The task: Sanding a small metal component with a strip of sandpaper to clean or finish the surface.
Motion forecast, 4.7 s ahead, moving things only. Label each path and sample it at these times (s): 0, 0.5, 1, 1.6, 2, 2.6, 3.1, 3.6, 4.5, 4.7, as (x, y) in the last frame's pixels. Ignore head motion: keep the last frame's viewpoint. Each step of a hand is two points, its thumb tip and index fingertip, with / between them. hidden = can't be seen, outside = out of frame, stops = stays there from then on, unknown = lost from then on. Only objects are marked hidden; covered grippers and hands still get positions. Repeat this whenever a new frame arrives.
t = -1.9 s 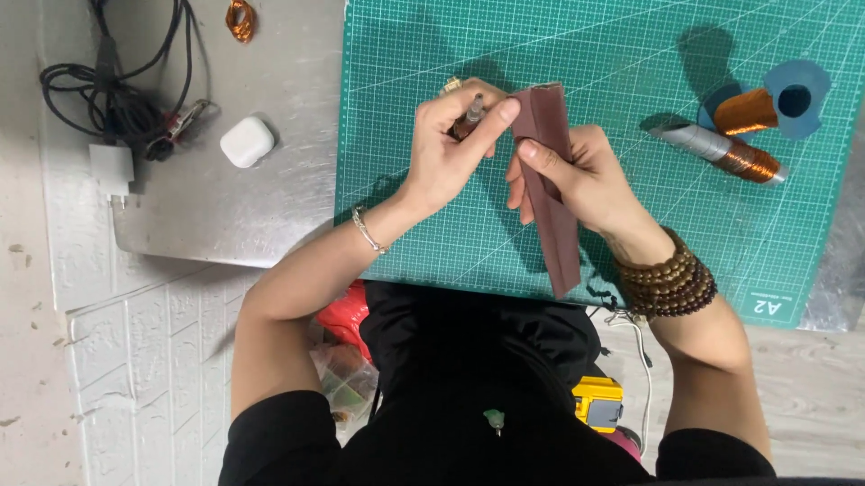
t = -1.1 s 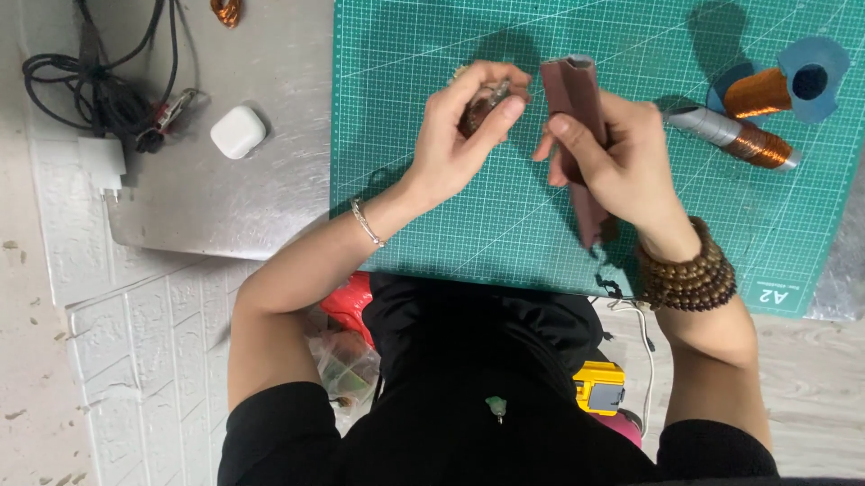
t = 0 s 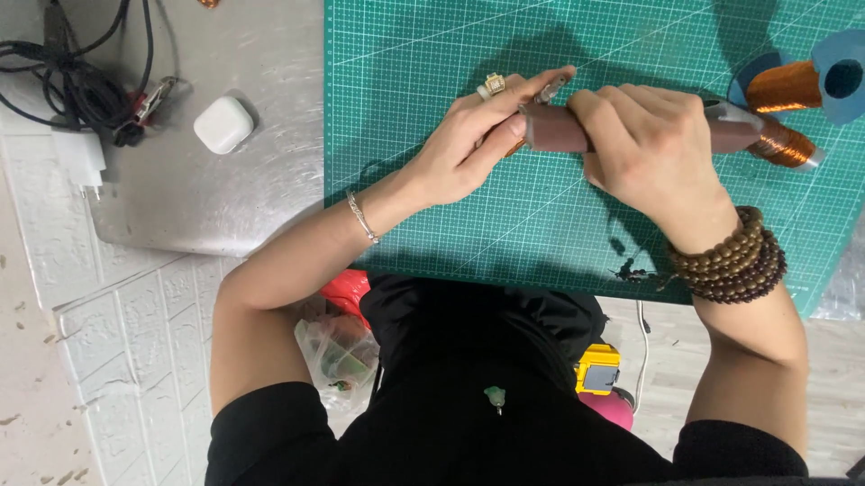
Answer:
folded reddish-brown sandpaper strip: (638, 128) (580, 161) (571, 137) (564, 131) (547, 129) (562, 148) (556, 158) (559, 164) (602, 116) (595, 123)
small metal component wound with copper wire: (535, 103) (495, 113) (490, 100) (485, 108) (478, 109) (478, 102) (474, 107) (476, 109) (514, 119) (523, 125)
left hand: (525, 119)/(562, 70) (535, 119)/(521, 127) (534, 109)/(525, 119) (532, 112)/(525, 113) (521, 108)/(518, 116) (528, 102)/(525, 105) (520, 95)/(491, 127) (512, 88)/(493, 133) (541, 128)/(541, 115) (539, 131)/(565, 104)
right hand: (611, 111)/(583, 112) (544, 126)/(529, 113) (545, 125)/(546, 132) (537, 129)/(535, 149) (547, 132)/(548, 148) (539, 140)/(533, 163) (534, 159)/(516, 153) (545, 138)/(518, 175) (574, 119)/(581, 130) (575, 121)/(578, 122)

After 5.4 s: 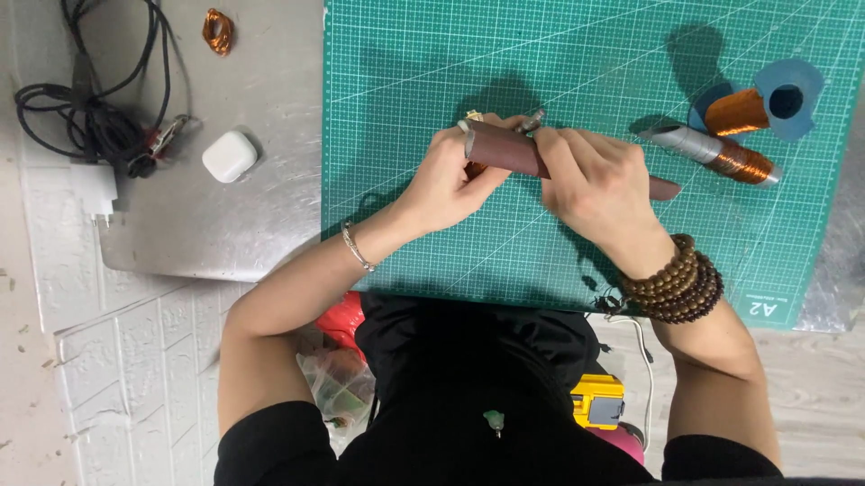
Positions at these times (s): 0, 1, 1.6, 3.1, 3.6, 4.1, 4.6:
folded reddish-brown sandpaper strip: (565, 162) (575, 168) (572, 198) (564, 170) (566, 173) (564, 170) (554, 169)
small metal component wound with copper wire: (522, 127) (514, 141) (491, 179) (520, 137) (527, 136) (527, 133) (518, 132)
left hand: (510, 154)/(526, 157) (514, 162)/(537, 138) (505, 179)/(532, 169) (501, 151)/(522, 132) (506, 152)/(528, 144) (501, 150)/(519, 152) (497, 145)/(515, 138)
right hand: (568, 137)/(542, 147) (569, 157)/(547, 148) (548, 175)/(533, 177) (559, 149)/(538, 148) (541, 154)/(542, 151) (540, 161)/(544, 151) (543, 155)/(535, 147)

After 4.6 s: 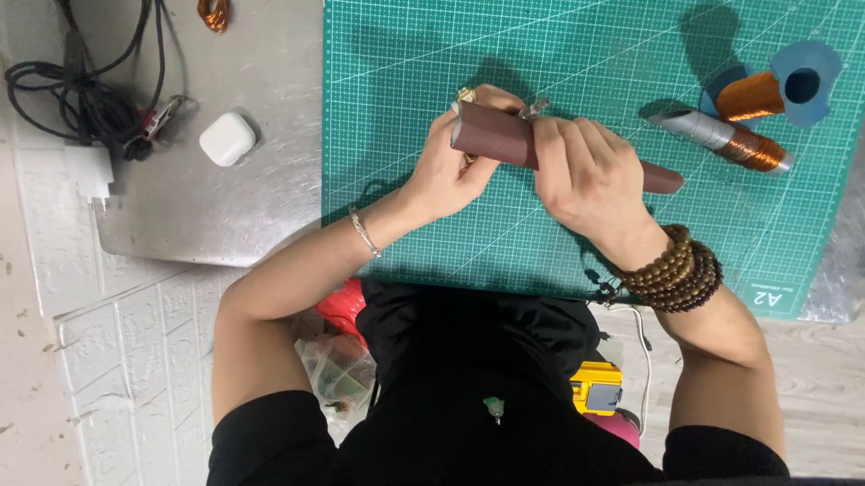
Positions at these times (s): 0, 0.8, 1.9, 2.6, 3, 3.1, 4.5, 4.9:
folded reddish-brown sandpaper strip: (564, 153) (572, 166) (580, 154) (584, 157) (580, 157) (579, 156) (568, 165) (580, 169)
small metal component wound with copper wire: (527, 113) (513, 124) (523, 119) (519, 114) (515, 115) (516, 117) (528, 128) (524, 127)
left hand: (504, 127)/(524, 120) (506, 144)/(519, 118) (501, 134)/(519, 126) (502, 133)/(516, 118) (505, 137)/(515, 111) (500, 136)/(513, 109) (507, 146)/(523, 127) (498, 142)/(518, 130)
right hand: (552, 138)/(545, 130) (563, 150)/(551, 143) (559, 133)/(546, 129) (558, 136)/(551, 129) (559, 136)/(545, 132) (559, 134)/(545, 132) (554, 142)/(547, 139) (581, 165)/(556, 150)

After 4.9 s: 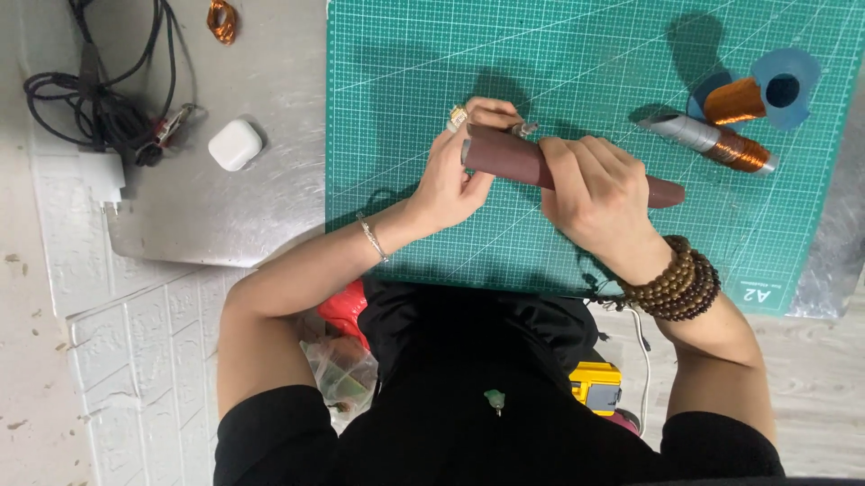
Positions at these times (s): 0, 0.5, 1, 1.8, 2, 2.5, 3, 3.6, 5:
small metal component wound with copper wire: (518, 130) (502, 135) (501, 139) (511, 131) (513, 130) (518, 135) (516, 128) (519, 127) (496, 131)
left hand: (494, 144)/(512, 132) (508, 140)/(515, 127) (512, 164)/(514, 131) (502, 143)/(516, 125) (500, 141)/(517, 132) (503, 145)/(520, 133) (497, 140)/(516, 129) (503, 144)/(523, 131) (512, 147)/(517, 123)
right hand: (571, 164)/(547, 151) (555, 160)/(540, 167) (550, 153)/(547, 146) (565, 151)/(541, 142) (569, 149)/(546, 140) (577, 154)/(546, 142) (551, 139)/(531, 135) (543, 130)/(532, 137) (543, 146)/(542, 146)

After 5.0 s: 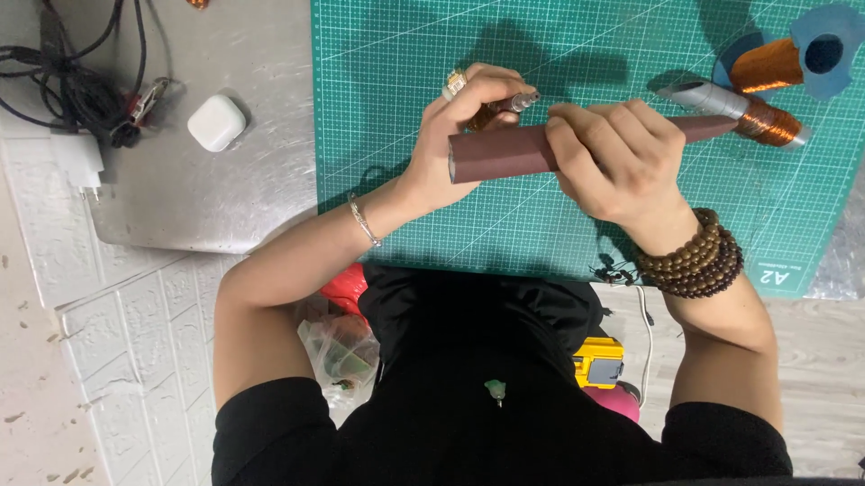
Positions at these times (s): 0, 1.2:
small metal component wound with copper wire: (501, 108) (518, 101)
left hand: (519, 125)/(526, 98) (496, 111)/(523, 103)
right hand: (555, 126)/(554, 126) (574, 110)/(553, 115)

